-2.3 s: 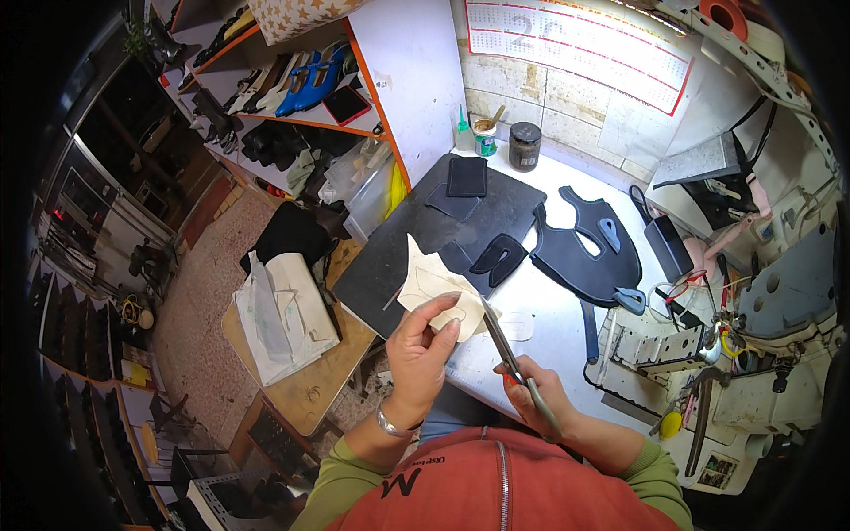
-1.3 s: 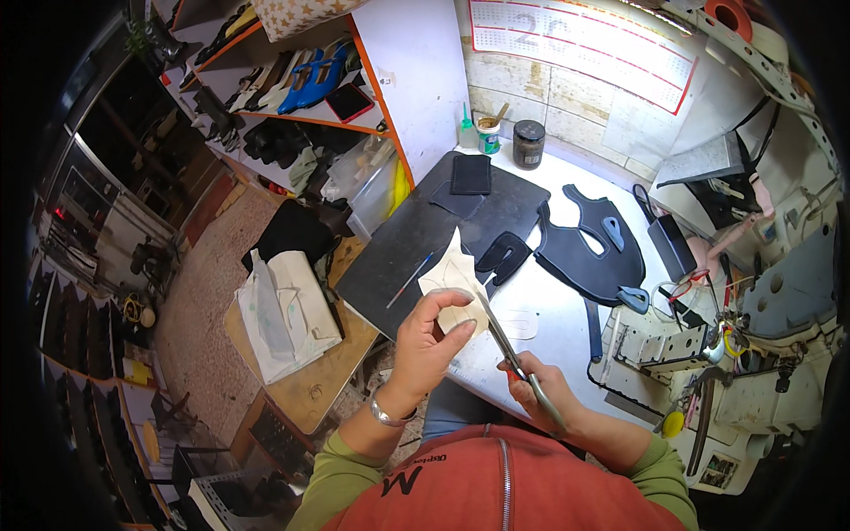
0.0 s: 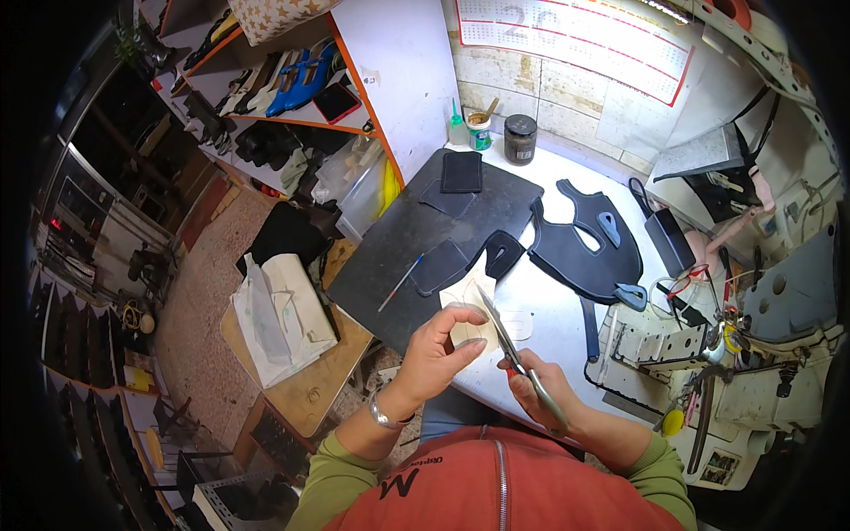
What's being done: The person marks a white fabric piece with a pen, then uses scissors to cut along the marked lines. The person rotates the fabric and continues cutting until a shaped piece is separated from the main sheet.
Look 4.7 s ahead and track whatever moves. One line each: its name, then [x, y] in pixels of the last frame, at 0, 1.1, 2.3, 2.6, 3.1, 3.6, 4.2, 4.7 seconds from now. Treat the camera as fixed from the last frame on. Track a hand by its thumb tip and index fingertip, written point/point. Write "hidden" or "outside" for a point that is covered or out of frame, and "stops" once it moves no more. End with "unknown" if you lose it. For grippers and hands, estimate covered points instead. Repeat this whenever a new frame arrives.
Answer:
large scissors with red handle: [514, 357] [542, 313] [495, 361] [495, 361] [496, 364] [501, 365] [505, 370] [506, 369]
white marked fabric piece: [469, 305] [488, 316] [449, 292] [449, 291] [450, 288] [452, 288] [450, 292] [450, 297]
left hand: [483, 347]/[478, 321] [470, 304]/[465, 284] [467, 313]/[450, 285] [466, 312]/[448, 282] [465, 316]/[445, 274] [466, 317]/[446, 270] [459, 325]/[446, 267] [455, 330]/[448, 271]
right hand: [505, 378]/[503, 368] [512, 344]/[516, 306] [480, 379]/[479, 358] [484, 377]/[478, 361] [486, 382]/[481, 366] [493, 386]/[486, 375] [495, 395]/[490, 377] [498, 397]/[497, 379]

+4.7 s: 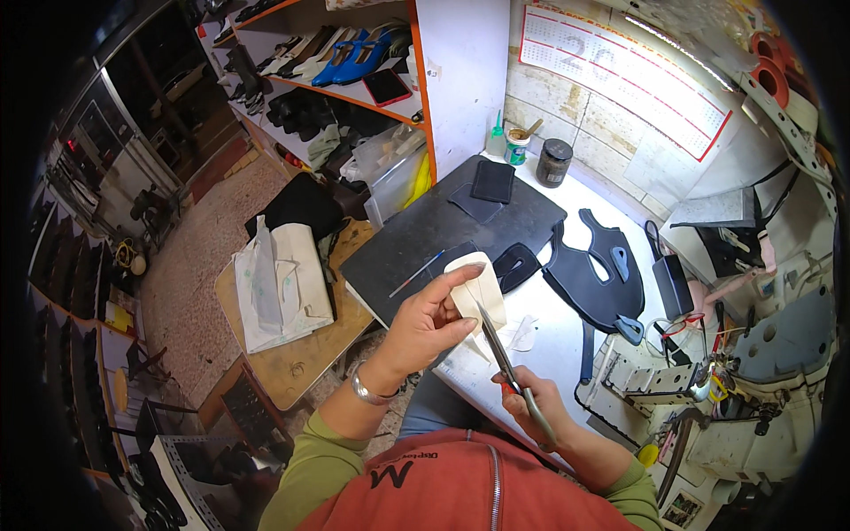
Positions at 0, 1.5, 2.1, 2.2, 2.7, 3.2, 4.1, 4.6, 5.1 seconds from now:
large scissors with red handle: [509, 373] [515, 372] [513, 369] [513, 369] [513, 379] [514, 387] [525, 377] [551, 321] [563, 322]
white marked fabric piece: [475, 292] [477, 305] [482, 317] [483, 317] [485, 308] [476, 318] [462, 299] [489, 332] [507, 331]
left hand: [475, 324]/[479, 267] [462, 318]/[480, 283] [471, 327]/[494, 293] [473, 327]/[492, 285] [483, 330]/[509, 301] [477, 336]/[505, 302] [492, 324]/[493, 294] [497, 349]/[496, 310] [488, 346]/[494, 317]
right hand: [498, 398]/[497, 381] [498, 397]/[508, 375] [502, 396]/[504, 377] [503, 396]/[504, 378] [550, 374]/[487, 398] [554, 373]/[486, 414] [517, 397]/[503, 374] [530, 346]/[527, 317] [531, 352]/[540, 317]

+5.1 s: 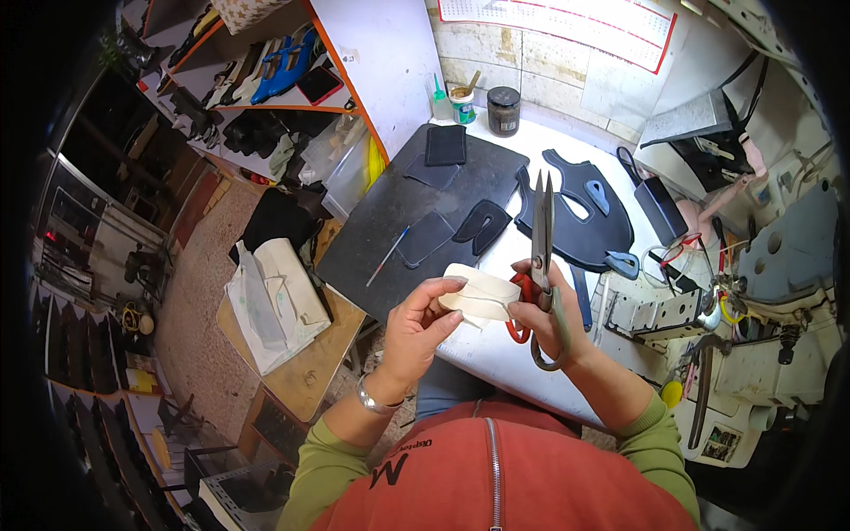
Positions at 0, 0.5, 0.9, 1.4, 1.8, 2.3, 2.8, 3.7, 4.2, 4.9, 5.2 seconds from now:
large scissors with red handle: [539, 272] [532, 318] [506, 347] [502, 340] [498, 344] [503, 345] [502, 343] [504, 346] [506, 346] [511, 339] [510, 336]
white marked fabric piece: [479, 295] [473, 290] [453, 291] [472, 307] [467, 317] [471, 308] [477, 297] [477, 298] [481, 300] [480, 281] [483, 288]
left hand: [462, 315]/[462, 284] [458, 301]/[458, 267] [435, 296]/[448, 257] [454, 316]/[470, 276] [450, 318]/[473, 288] [450, 314]/[473, 280] [461, 305]/[468, 267] [460, 315]/[479, 275] [461, 315]/[482, 274] [464, 306]/[475, 263] [463, 306]/[481, 266]
right hand: [511, 311]/[514, 272] [507, 346]/[510, 316] [505, 379]/[499, 356] [495, 369]/[487, 354] [492, 375]/[488, 357] [494, 367]/[487, 359] [498, 364]/[485, 359] [512, 360]/[494, 360] [510, 361]/[494, 360] [516, 362]/[502, 358] [522, 356]/[500, 355]

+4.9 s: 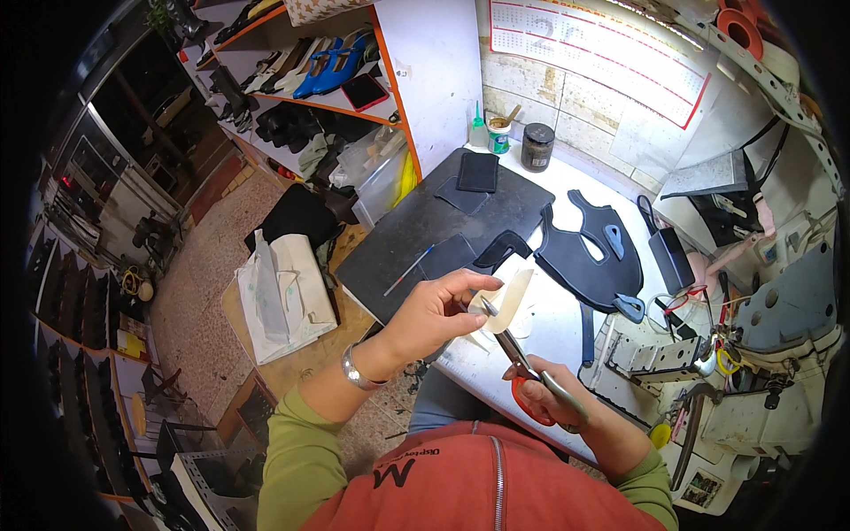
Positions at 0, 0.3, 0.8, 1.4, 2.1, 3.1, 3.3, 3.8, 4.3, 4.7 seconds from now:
left hand: [483, 326]/[499, 288] [483, 326]/[504, 292] [487, 331]/[506, 293] [482, 322]/[493, 287] [494, 323]/[492, 278] [497, 319]/[485, 266] [494, 323]/[480, 266] [499, 327]/[487, 266] [502, 330]/[490, 267] [504, 333]/[491, 269]
right hand: [524, 385]/[509, 381] [531, 379]/[507, 377] [530, 382]/[506, 379] [528, 382]/[507, 380] [524, 379]/[497, 376] [500, 379]/[489, 372] [497, 377]/[491, 368] [504, 372]/[489, 358] stops

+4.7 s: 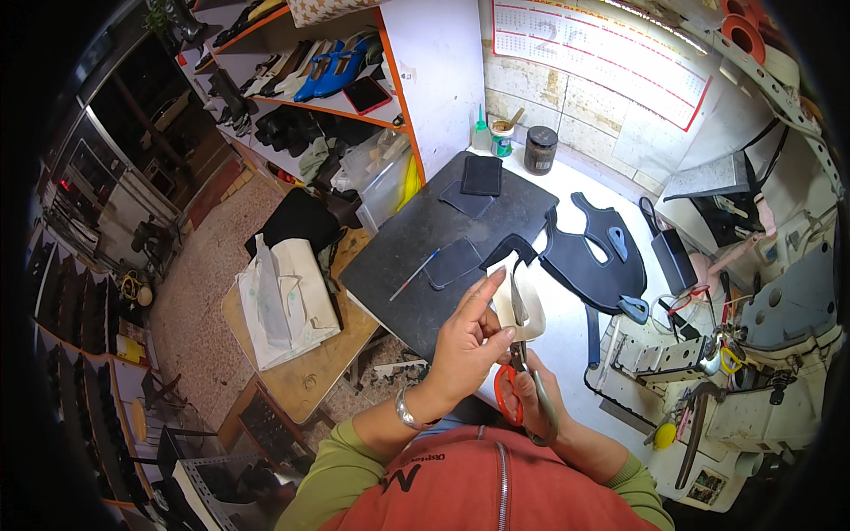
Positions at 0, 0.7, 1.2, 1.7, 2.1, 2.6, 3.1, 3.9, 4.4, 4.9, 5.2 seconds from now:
large scissors with red handle: [521, 358] [524, 359] [525, 362] [524, 367] [526, 366] [520, 361] [541, 367] [572, 365] [561, 393] [561, 405] [580, 398]
white marked fabric piece: [519, 300] [515, 306] [510, 316] [507, 322] [500, 329] [482, 340] [449, 297] [520, 385] [511, 400] [451, 319] [488, 318]
left hand: [513, 337]/[500, 273] [507, 337]/[495, 272] [492, 301]/[490, 293] [493, 302]/[484, 320] [488, 302]/[477, 320] [486, 310]/[482, 327] [449, 278]/[446, 293] [531, 374]/[533, 363] [522, 391]/[518, 383] [466, 315]/[466, 310] [540, 290]/[528, 266]
right hand: [516, 373]/[500, 364] [520, 375]/[505, 367] [509, 387]/[512, 365] [504, 383]/[511, 369] [507, 386]/[511, 366] [505, 383]/[508, 365] [540, 369]/[525, 372] [537, 389]/[552, 358] [547, 411]/[543, 388] [555, 411]/[545, 403] [576, 404]/[563, 398]

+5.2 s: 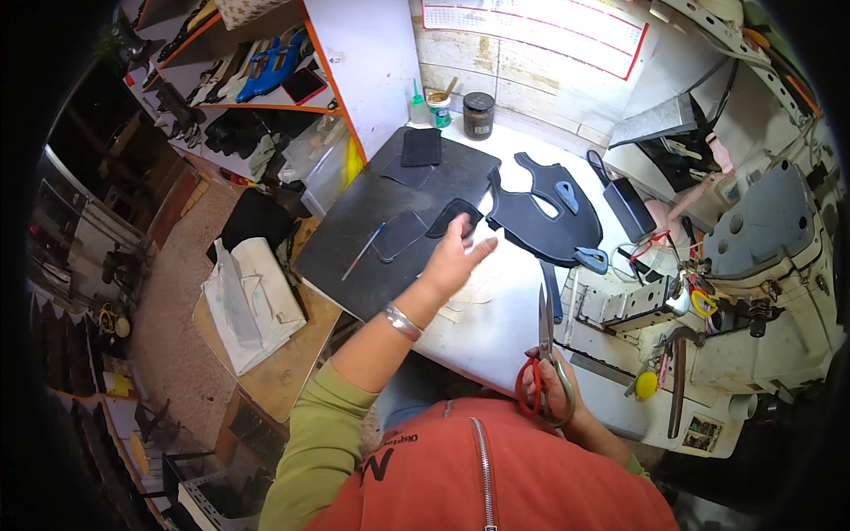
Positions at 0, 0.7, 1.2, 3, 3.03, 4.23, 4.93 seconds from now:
large scissors with red handle: [546, 354] [533, 361] [486, 312] [428, 348] [428, 348] [426, 359] [435, 368]
white marked fabric piece: [436, 283] [508, 272] stops
white marked fabric piece: [473, 289] [483, 367] [445, 359] [362, 295] [362, 296] [356, 301] [353, 306]
white fabric scraps: [446, 311] [430, 334] [408, 365] hidden hidden hidden hidden
left hand: [487, 249]/[472, 228] [470, 363]/[468, 357] [423, 364]/[432, 355] [388, 314]/[369, 293] [388, 314]/[369, 293] [380, 322]/[354, 286] [375, 331]/[353, 285]
right hand: [542, 360]/[529, 356] [516, 374]/[515, 357] [468, 346]/[464, 313] [418, 370]/[417, 353] [418, 370]/[417, 353] [419, 383]/[417, 369] [431, 394]/[426, 377]

